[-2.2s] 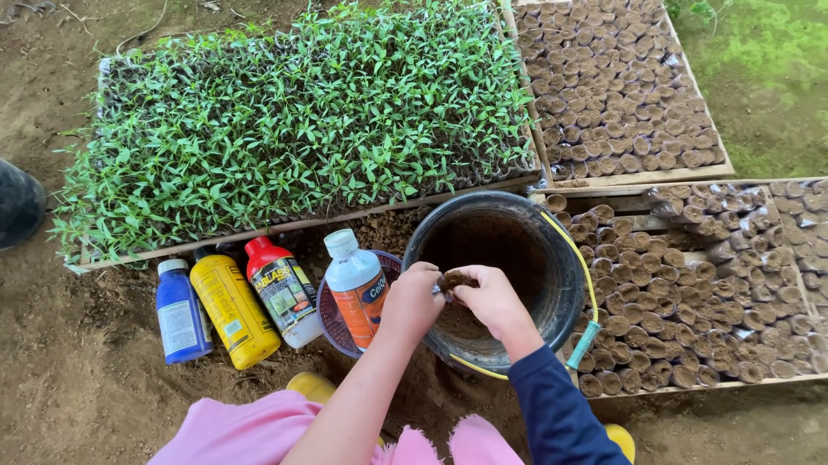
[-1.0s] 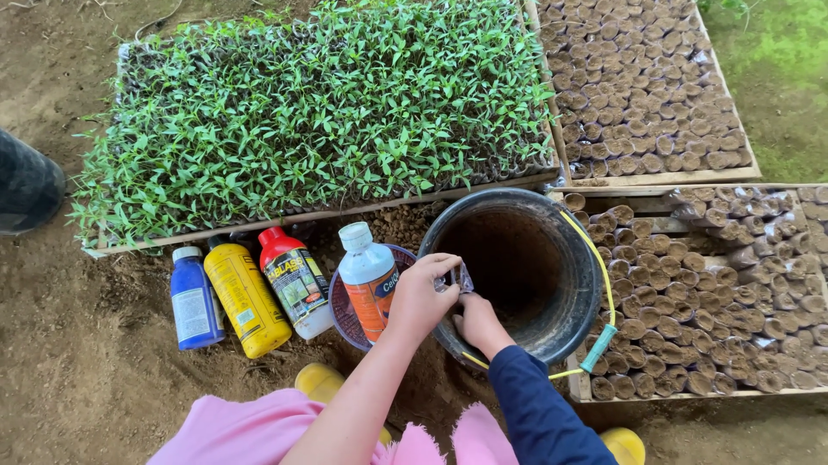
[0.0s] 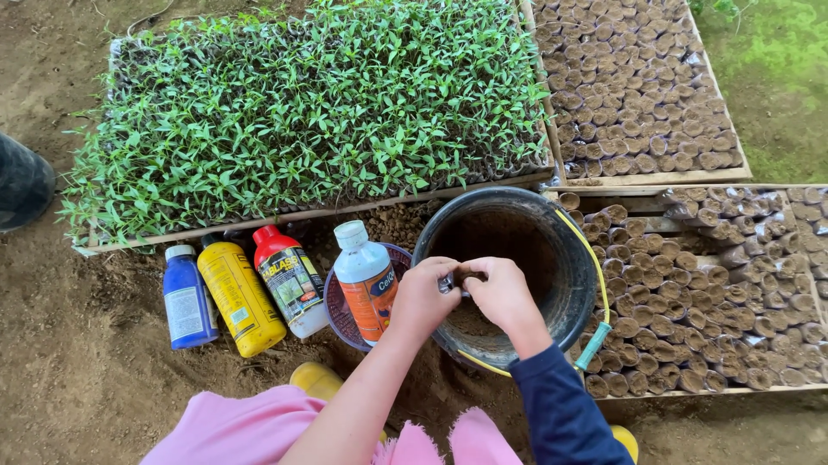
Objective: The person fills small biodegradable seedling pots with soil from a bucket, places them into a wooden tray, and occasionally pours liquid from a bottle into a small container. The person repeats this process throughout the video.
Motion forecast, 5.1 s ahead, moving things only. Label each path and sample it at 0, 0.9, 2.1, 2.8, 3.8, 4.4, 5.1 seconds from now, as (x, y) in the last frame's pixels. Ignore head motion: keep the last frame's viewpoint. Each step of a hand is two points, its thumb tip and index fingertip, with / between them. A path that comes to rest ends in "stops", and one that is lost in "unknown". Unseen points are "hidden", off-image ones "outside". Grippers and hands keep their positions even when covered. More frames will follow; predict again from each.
left hand: (457, 290)/(463, 267) (459, 284)/(460, 260) (453, 287)/(457, 260) (448, 280)/(455, 270) (446, 276)/(451, 266) (449, 286)/(459, 270) (453, 288)/(458, 267)
right hand: (466, 276)/(458, 264) (466, 277)/(470, 280) (464, 269)/(470, 275) (468, 285)/(466, 281) (466, 286)/(460, 288) (472, 283)/(460, 271) (476, 271)/(475, 262)

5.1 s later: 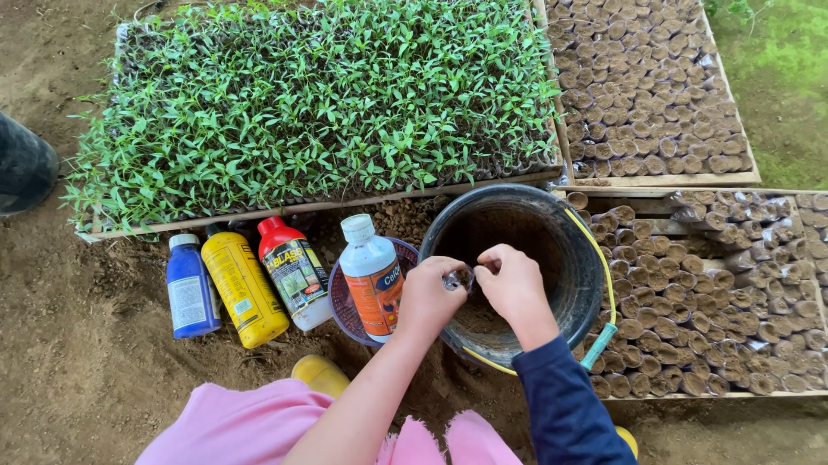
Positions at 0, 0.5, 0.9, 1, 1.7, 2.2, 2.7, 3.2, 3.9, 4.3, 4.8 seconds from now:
left hand: (460, 285)/(465, 264) (452, 283)/(459, 263) (451, 284)/(459, 264) (452, 285)/(460, 265) (457, 286)/(465, 267) (455, 284)/(462, 262) (456, 282)/(462, 261) (461, 283)/(467, 261) (461, 282)/(468, 261) (467, 278)/(475, 259) (485, 288)/(484, 272)
right hand: (483, 268)/(482, 259) (482, 265)/(475, 258) (460, 317)/(453, 306) (465, 316)/(459, 312) (479, 278)/(471, 261) (491, 269)/(481, 261) (462, 315)/(458, 310) (476, 274)/(473, 257) (469, 265)/(482, 258) (483, 270)/(485, 256) (486, 270)/(486, 262)

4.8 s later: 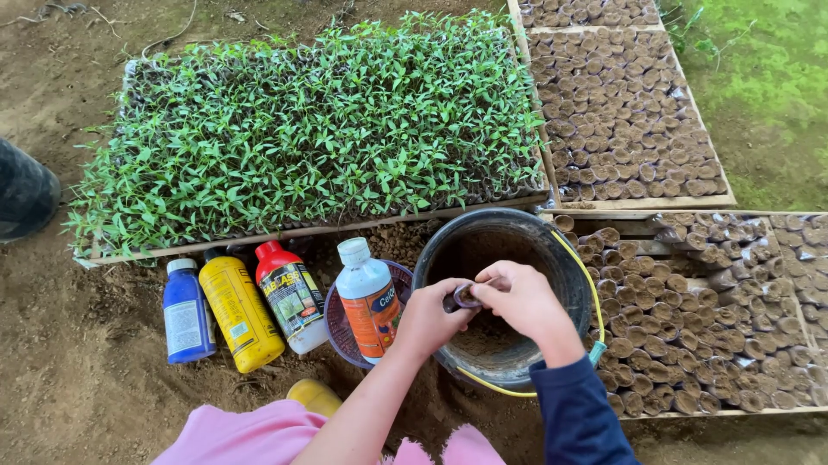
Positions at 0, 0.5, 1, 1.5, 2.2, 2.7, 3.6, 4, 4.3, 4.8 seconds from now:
left hand: (476, 308)/(476, 292) (472, 294)/(464, 274) (467, 297)/(464, 276) (469, 301)/(464, 283) (467, 303)/(467, 283) (468, 297)/(463, 277) (476, 299)/(475, 279) (469, 300)/(471, 277) stops
right hand: (477, 290)/(477, 283) (448, 330)/(444, 316) (478, 314)/(470, 305) (479, 290)/(465, 276) (469, 310)/(462, 293) (468, 300)/(475, 298) (473, 285)/(476, 281) (474, 281)/(478, 276) (488, 273)/(487, 275) (489, 275)/(489, 277)

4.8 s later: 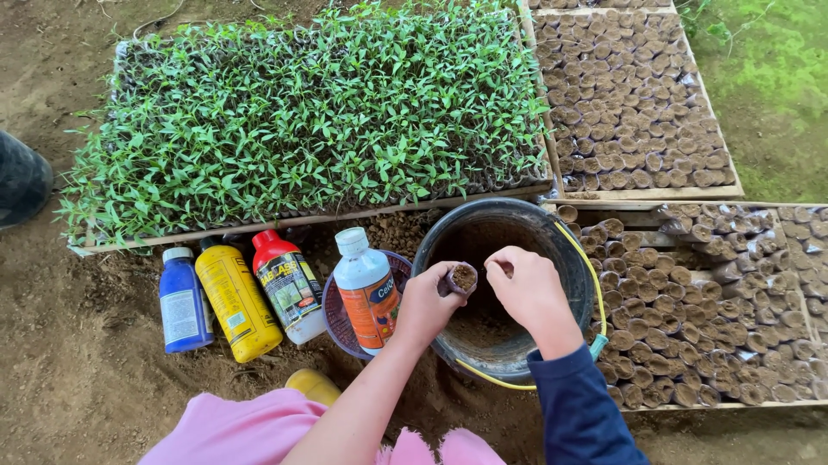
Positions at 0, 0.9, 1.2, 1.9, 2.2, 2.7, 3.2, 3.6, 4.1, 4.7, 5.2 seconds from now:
right hand: (489, 267)/(489, 269) (477, 285)/(476, 277) (464, 274)/(463, 273) (457, 329)/(461, 314) (466, 323)/(459, 318) (476, 282)/(465, 271) (477, 273)/(478, 254) (476, 278)/(480, 273) (465, 311)/(460, 306) (475, 284)/(460, 271) (466, 275)/(474, 253)

